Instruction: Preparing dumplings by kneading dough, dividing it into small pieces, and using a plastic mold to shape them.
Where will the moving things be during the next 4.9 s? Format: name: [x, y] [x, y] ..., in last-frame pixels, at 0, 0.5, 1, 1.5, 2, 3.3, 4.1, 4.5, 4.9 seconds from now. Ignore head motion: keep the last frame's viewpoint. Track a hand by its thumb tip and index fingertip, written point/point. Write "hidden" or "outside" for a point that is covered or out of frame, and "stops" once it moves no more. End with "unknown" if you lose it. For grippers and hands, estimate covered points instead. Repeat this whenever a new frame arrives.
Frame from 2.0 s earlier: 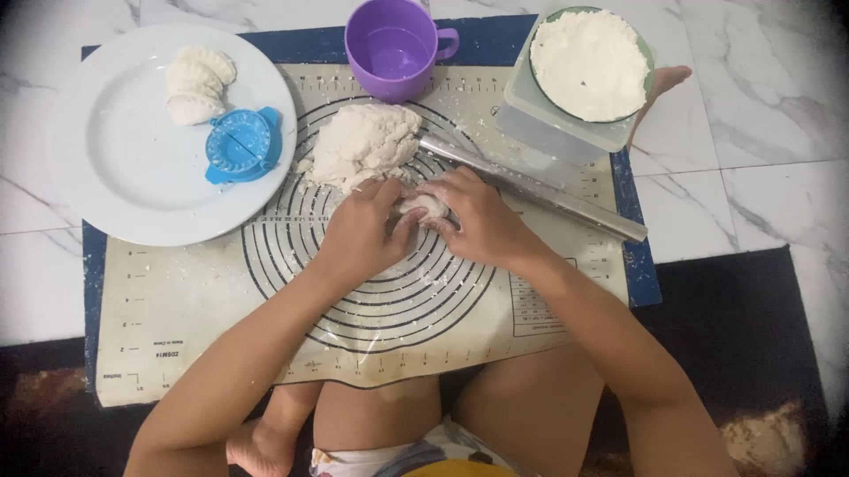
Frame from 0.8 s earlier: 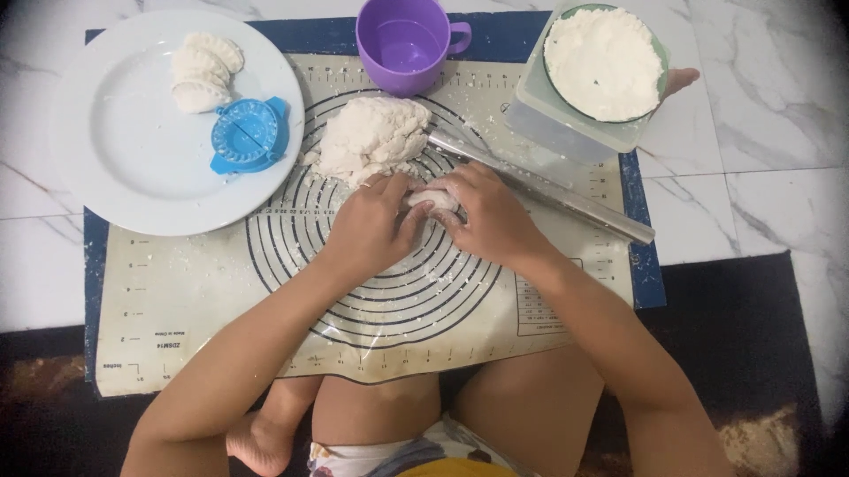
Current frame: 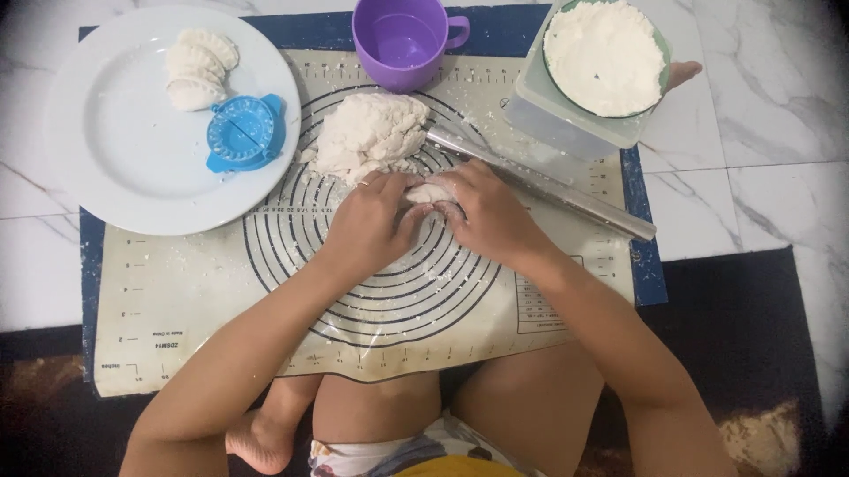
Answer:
left hand: [429, 205]/[416, 186] [427, 201]/[417, 186] [430, 202]/[416, 186] [426, 206]/[415, 190] [426, 205]/[416, 189] [418, 199]/[406, 188] [433, 227]/[415, 189] [427, 212]/[415, 190] [426, 199]/[417, 187]
right hand: [436, 203]/[434, 180] [437, 204]/[436, 184] [441, 204]/[435, 182] [441, 198]/[435, 182] [452, 214]/[443, 173] [439, 232]/[431, 184] [438, 218]/[425, 173] [429, 205]/[424, 174] [437, 192]/[424, 176]

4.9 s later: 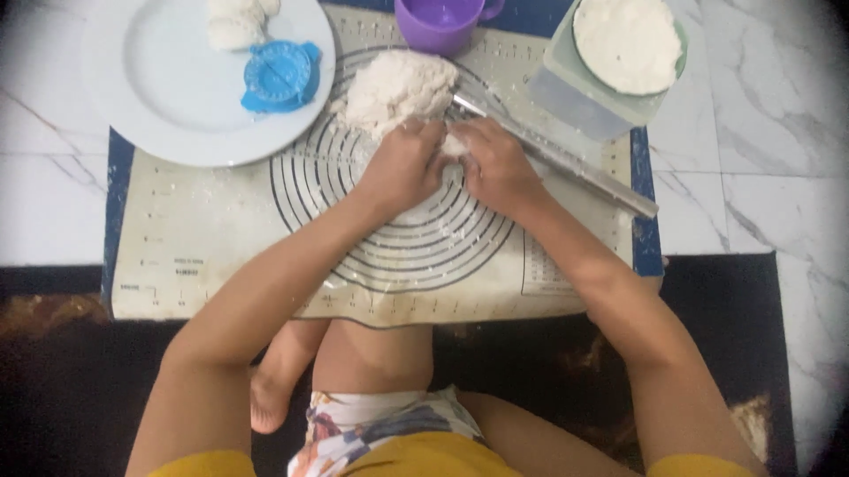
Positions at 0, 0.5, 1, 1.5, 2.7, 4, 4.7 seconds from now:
small piece of white dough: [452, 146] [451, 148] [453, 156] [458, 145] [462, 161] [461, 153] [470, 160]
left hand: [446, 155]/[439, 142] [439, 160]/[429, 154] [441, 173]/[439, 139] [457, 146]/[451, 141] [456, 179]/[449, 145] [451, 160]/[449, 143] [463, 188]/[464, 132]
right hand: [459, 145]/[448, 130] [458, 155]/[452, 134] [459, 176]/[460, 134] [465, 148]/[455, 132] [477, 174]/[476, 142] [483, 170]/[473, 149] [489, 179]/[472, 149]

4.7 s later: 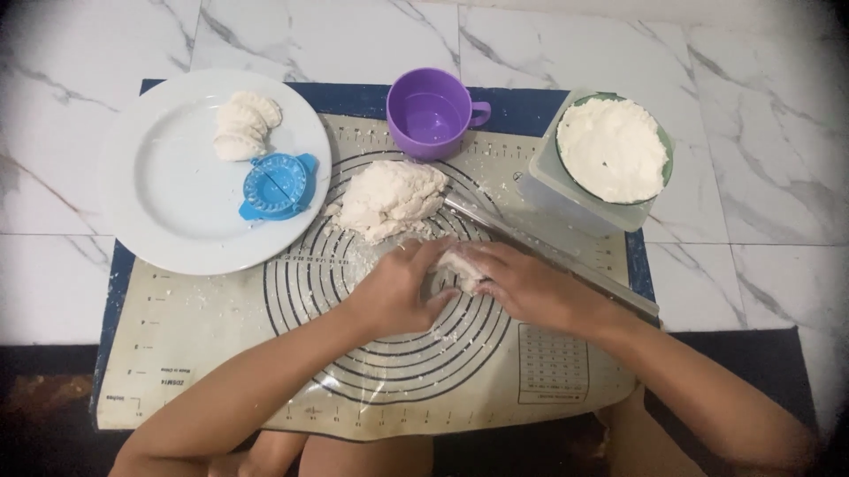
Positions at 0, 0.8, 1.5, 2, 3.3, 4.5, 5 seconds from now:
small piece of white dough: [459, 268] [451, 255] [454, 269] [460, 274] [457, 259] [443, 264] [438, 264]
left hand: [453, 295]/[453, 240] [453, 263]/[449, 226] [449, 284]/[448, 241] [456, 295]/[451, 257] [451, 267]/[448, 252] [459, 285]/[434, 250] [448, 278]/[433, 251]
right hand: [477, 288]/[461, 255] [466, 256]/[452, 242] [496, 284]/[468, 262] [482, 290]/[472, 261] [475, 264]/[465, 245] [457, 289]/[444, 250] [450, 267]/[436, 244]

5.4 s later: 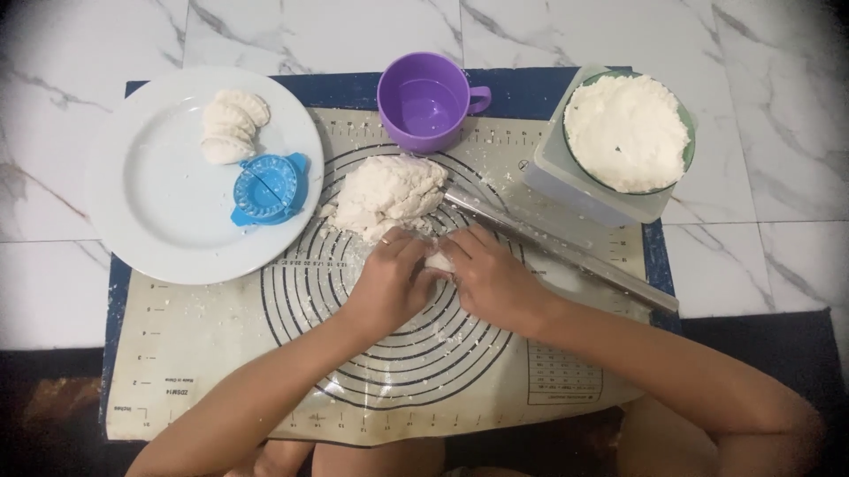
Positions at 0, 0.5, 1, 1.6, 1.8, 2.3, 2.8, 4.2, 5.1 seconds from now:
small piece of white dough: [439, 261] [442, 266] [453, 277] [455, 269] [454, 268] [451, 262] [452, 270] [456, 259] [448, 266]
left hand: [451, 270]/[434, 254] [438, 272]/[434, 256] [458, 307]/[444, 257] [455, 284]/[447, 253] [455, 278]/[448, 254] [452, 271]/[447, 254] [454, 293]/[442, 259] [457, 270]/[443, 257] [440, 292]/[433, 253]
right hand: [455, 260]/[437, 242] [457, 262]/[441, 250] [471, 301]/[467, 263] [459, 284]/[457, 254] [457, 280]/[454, 255] [464, 265]/[459, 249] [472, 283]/[467, 253] [469, 269]/[463, 253] [471, 284]/[470, 251]

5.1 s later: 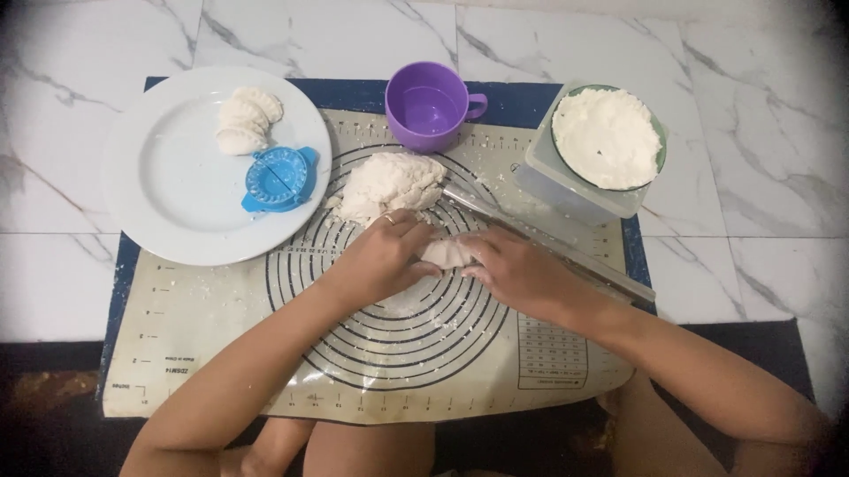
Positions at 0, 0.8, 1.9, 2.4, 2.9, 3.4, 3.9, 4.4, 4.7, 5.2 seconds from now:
left hand: [440, 273]/[434, 237] [449, 250]/[451, 241] [449, 239]/[443, 235] [446, 256]/[446, 222] [453, 279]/[444, 221] [446, 260]/[447, 222] [452, 248]/[446, 226] [445, 261]/[436, 230] [459, 276]/[451, 239] [456, 263]/[449, 240]
right hand: [468, 270]/[467, 240] [465, 253]/[467, 248] [467, 244]/[463, 232] [475, 269]/[464, 245] [466, 271]/[454, 238] [463, 265]/[459, 241] [463, 244]/[455, 231] [468, 271]/[456, 250] [470, 272]/[467, 242] [467, 262]/[462, 238]

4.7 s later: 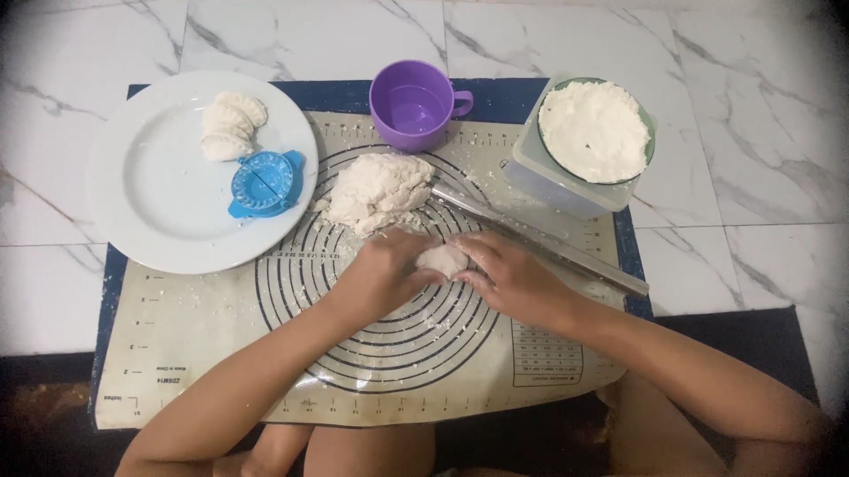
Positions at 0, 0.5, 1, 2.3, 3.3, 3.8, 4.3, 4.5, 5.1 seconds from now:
small piece of white dough: [442, 260] [444, 252] [446, 241] [444, 251] [445, 249] [440, 244] [434, 242] [432, 235] [479, 244]
left hand: [448, 277]/[439, 240] [446, 264]/[438, 241] [445, 250]/[435, 237] [438, 270]/[432, 237] [439, 257]/[429, 240] [438, 265]/[433, 234] [433, 262]/[431, 232] [435, 252]/[429, 230] [410, 220]/[413, 216]
right hand: [460, 272]/[456, 243] [457, 262]/[451, 238] [452, 249]/[454, 233] [442, 268]/[443, 232] [436, 275]/[449, 214] [440, 262]/[446, 212] [433, 251]/[434, 223] [433, 242]/[431, 223] [476, 203]/[451, 224]

